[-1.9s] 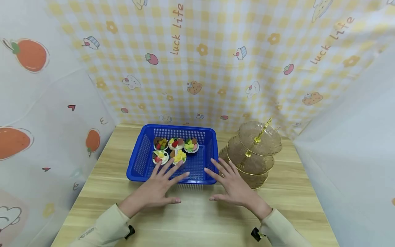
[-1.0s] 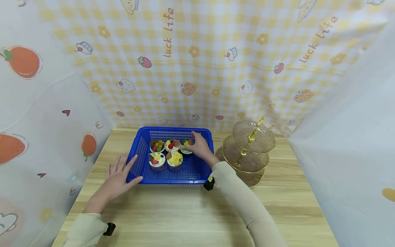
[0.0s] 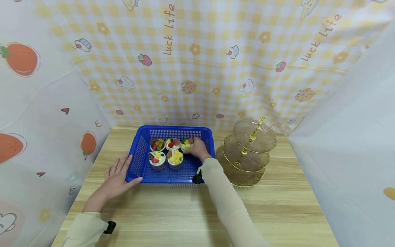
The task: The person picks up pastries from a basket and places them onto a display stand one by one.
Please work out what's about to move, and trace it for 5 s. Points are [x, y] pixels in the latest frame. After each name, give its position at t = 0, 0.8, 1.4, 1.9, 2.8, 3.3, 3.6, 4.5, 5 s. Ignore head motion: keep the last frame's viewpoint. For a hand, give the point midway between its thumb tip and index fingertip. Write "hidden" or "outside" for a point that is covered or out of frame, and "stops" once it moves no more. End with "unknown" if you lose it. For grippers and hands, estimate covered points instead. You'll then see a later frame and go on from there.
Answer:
cupcake with yellow fruit, green sprig and pink topping: [187, 145] [187, 140] [188, 134] [209, 142] [259, 139] stops
right hand: [184, 148] [185, 142] [185, 135] [206, 143] [258, 140] [256, 140] [256, 141] [267, 147] [218, 154]

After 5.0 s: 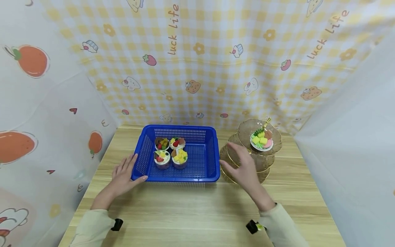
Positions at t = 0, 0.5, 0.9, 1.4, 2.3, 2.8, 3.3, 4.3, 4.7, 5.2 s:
cream cupcake with strawberries and brown biscuit: [177, 143] [177, 143] [177, 143] [177, 144] [178, 143] [178, 140] [177, 130] [213, 146] [230, 152] [238, 150]
right hand: [221, 153] [190, 135] [182, 133] [178, 141] [176, 147] [175, 142] [176, 132] [213, 149] [230, 155] [238, 155]

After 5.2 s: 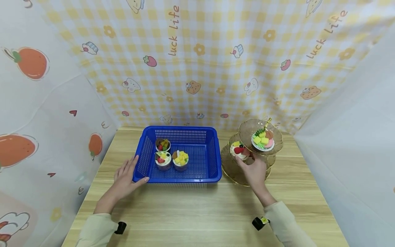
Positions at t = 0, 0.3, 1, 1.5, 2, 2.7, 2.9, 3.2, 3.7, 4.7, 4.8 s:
right hand: [239, 155] [242, 153] [241, 156] [242, 156] [248, 164] [205, 154] [190, 145] [175, 138] [165, 138] [163, 146] [163, 146]

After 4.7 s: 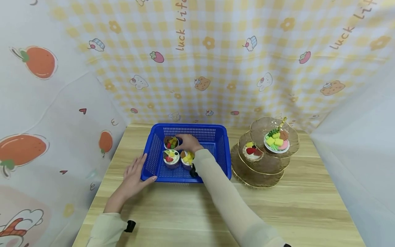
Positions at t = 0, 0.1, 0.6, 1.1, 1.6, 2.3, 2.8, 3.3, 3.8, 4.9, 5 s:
chocolate cupcake with mixed fruit: [172, 143] [171, 142] [171, 143] [172, 141] [176, 134] [187, 138] [215, 155] [258, 167] [278, 164] [276, 156] [276, 156]
right hand: [171, 144] [171, 144] [169, 144] [170, 143] [175, 136] [187, 139] [216, 158] [259, 171] [280, 168] [276, 158] [276, 158]

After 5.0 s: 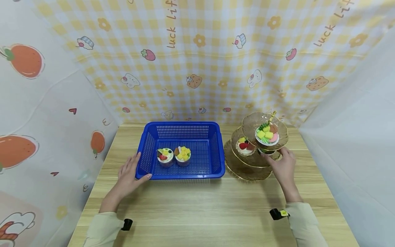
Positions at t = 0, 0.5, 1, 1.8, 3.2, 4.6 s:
right hand: [267, 152] [268, 152] [276, 159] [213, 165] [162, 153] [161, 152]

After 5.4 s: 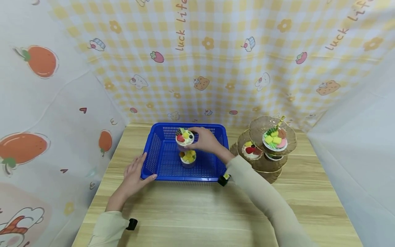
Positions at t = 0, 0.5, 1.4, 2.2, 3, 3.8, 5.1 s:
cream cupcake with watermelon and blueberry: [185, 138] [215, 152] [249, 180] [245, 175] [245, 169] [246, 163] [245, 162]
right hand: [183, 140] [214, 154] [250, 184] [246, 179] [246, 175] [248, 166] [246, 167]

